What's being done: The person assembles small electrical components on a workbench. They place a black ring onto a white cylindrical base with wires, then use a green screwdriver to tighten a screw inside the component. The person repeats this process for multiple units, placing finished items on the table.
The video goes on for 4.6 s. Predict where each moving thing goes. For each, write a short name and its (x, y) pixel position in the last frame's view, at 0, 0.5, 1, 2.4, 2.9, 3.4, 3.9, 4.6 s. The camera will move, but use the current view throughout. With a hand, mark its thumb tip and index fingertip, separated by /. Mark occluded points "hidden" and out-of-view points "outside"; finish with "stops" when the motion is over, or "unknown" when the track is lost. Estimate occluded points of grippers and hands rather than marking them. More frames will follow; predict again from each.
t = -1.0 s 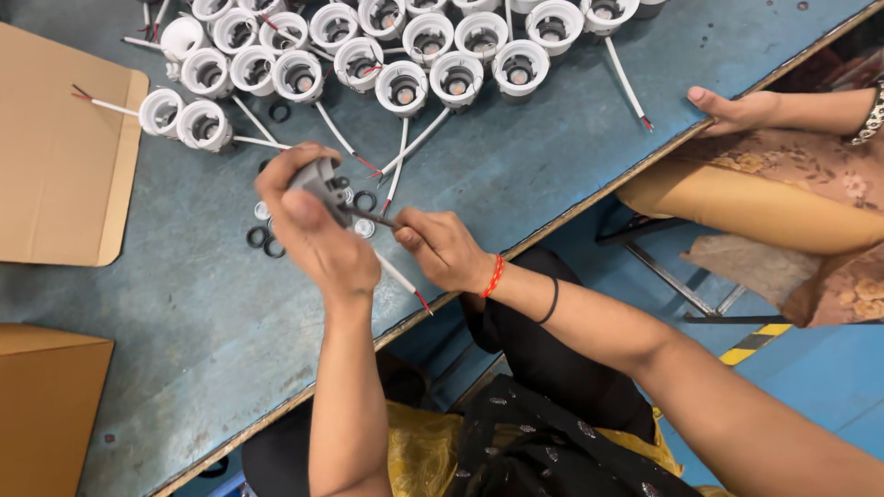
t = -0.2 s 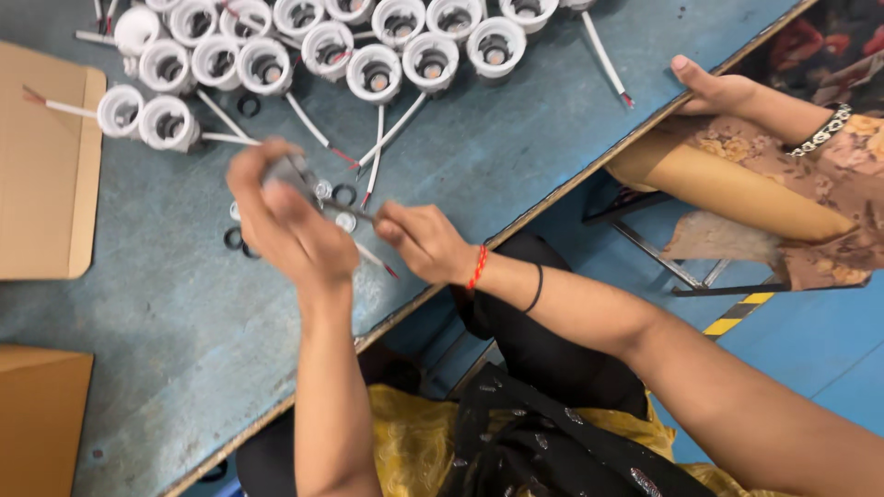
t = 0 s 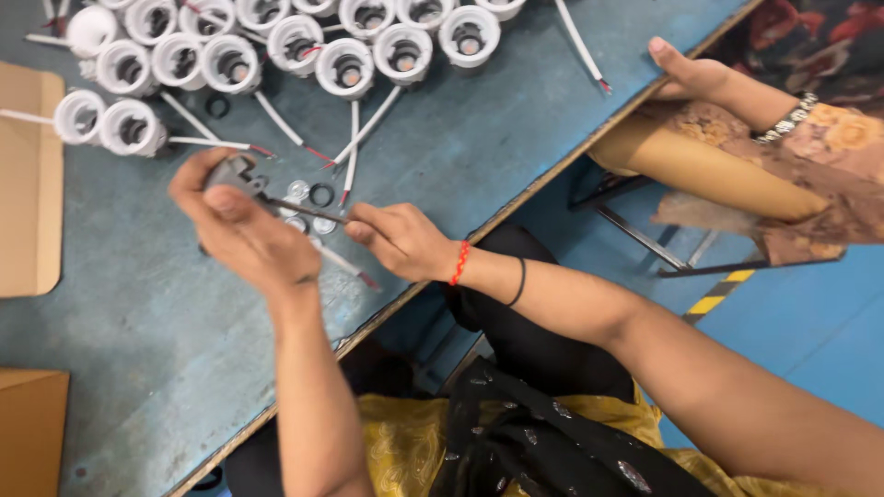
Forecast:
gray LED module with white wire: (238, 179) (406, 144) (543, 90) (604, 15) (611, 6) (606, 18) stops
green-handled screwdriver: (331, 218) (407, 92) (390, 147) (360, 130) (355, 134) (349, 140) (342, 139) (353, 151)
left hand: (218, 211)/(234, 166) (336, 110)/(416, 105) (549, 78)/(546, 80) (599, 14)/(577, 6) (603, 3)/outside outside outside outside
right hand: (352, 235)/(358, 234) (411, 168)/(400, 154) (372, 182)/(373, 176) (357, 176)/(360, 157) (354, 182)/(359, 160) (347, 193)/(352, 170) (355, 195)/(357, 175) (350, 207)/(354, 191)

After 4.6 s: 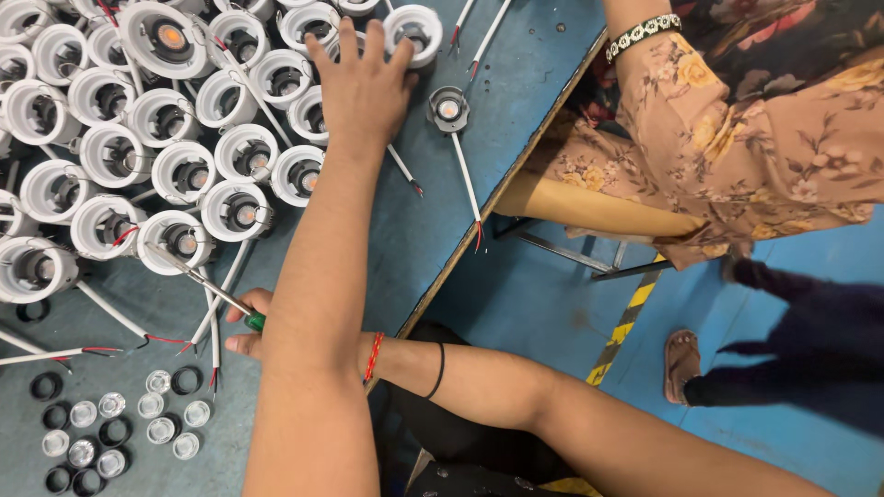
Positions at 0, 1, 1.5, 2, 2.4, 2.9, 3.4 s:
green-handled screwdriver: (221, 294) (226, 269) (267, 298) (275, 304) (297, 275) (271, 308) (273, 295)
white cylindrical lamp housing: hidden (378, 27) (319, 64) (319, 64) (319, 64) (319, 64) hidden
white cylindrical lamp housing: (412, 34) (384, 39) (367, 42) (367, 42) (367, 42) (367, 42) hidden
left hand: (413, 75)/(403, 44) (369, 58)/(361, 50) (371, 158)/(346, 91) (335, 216)/(296, 142) outside outside outside
right hand: (229, 359)/(236, 332) (293, 347)/(281, 307) (268, 324)/(260, 292) (277, 332)/(266, 296) (340, 305)/(294, 270) (306, 312)/(278, 305) (304, 309)/(298, 294)

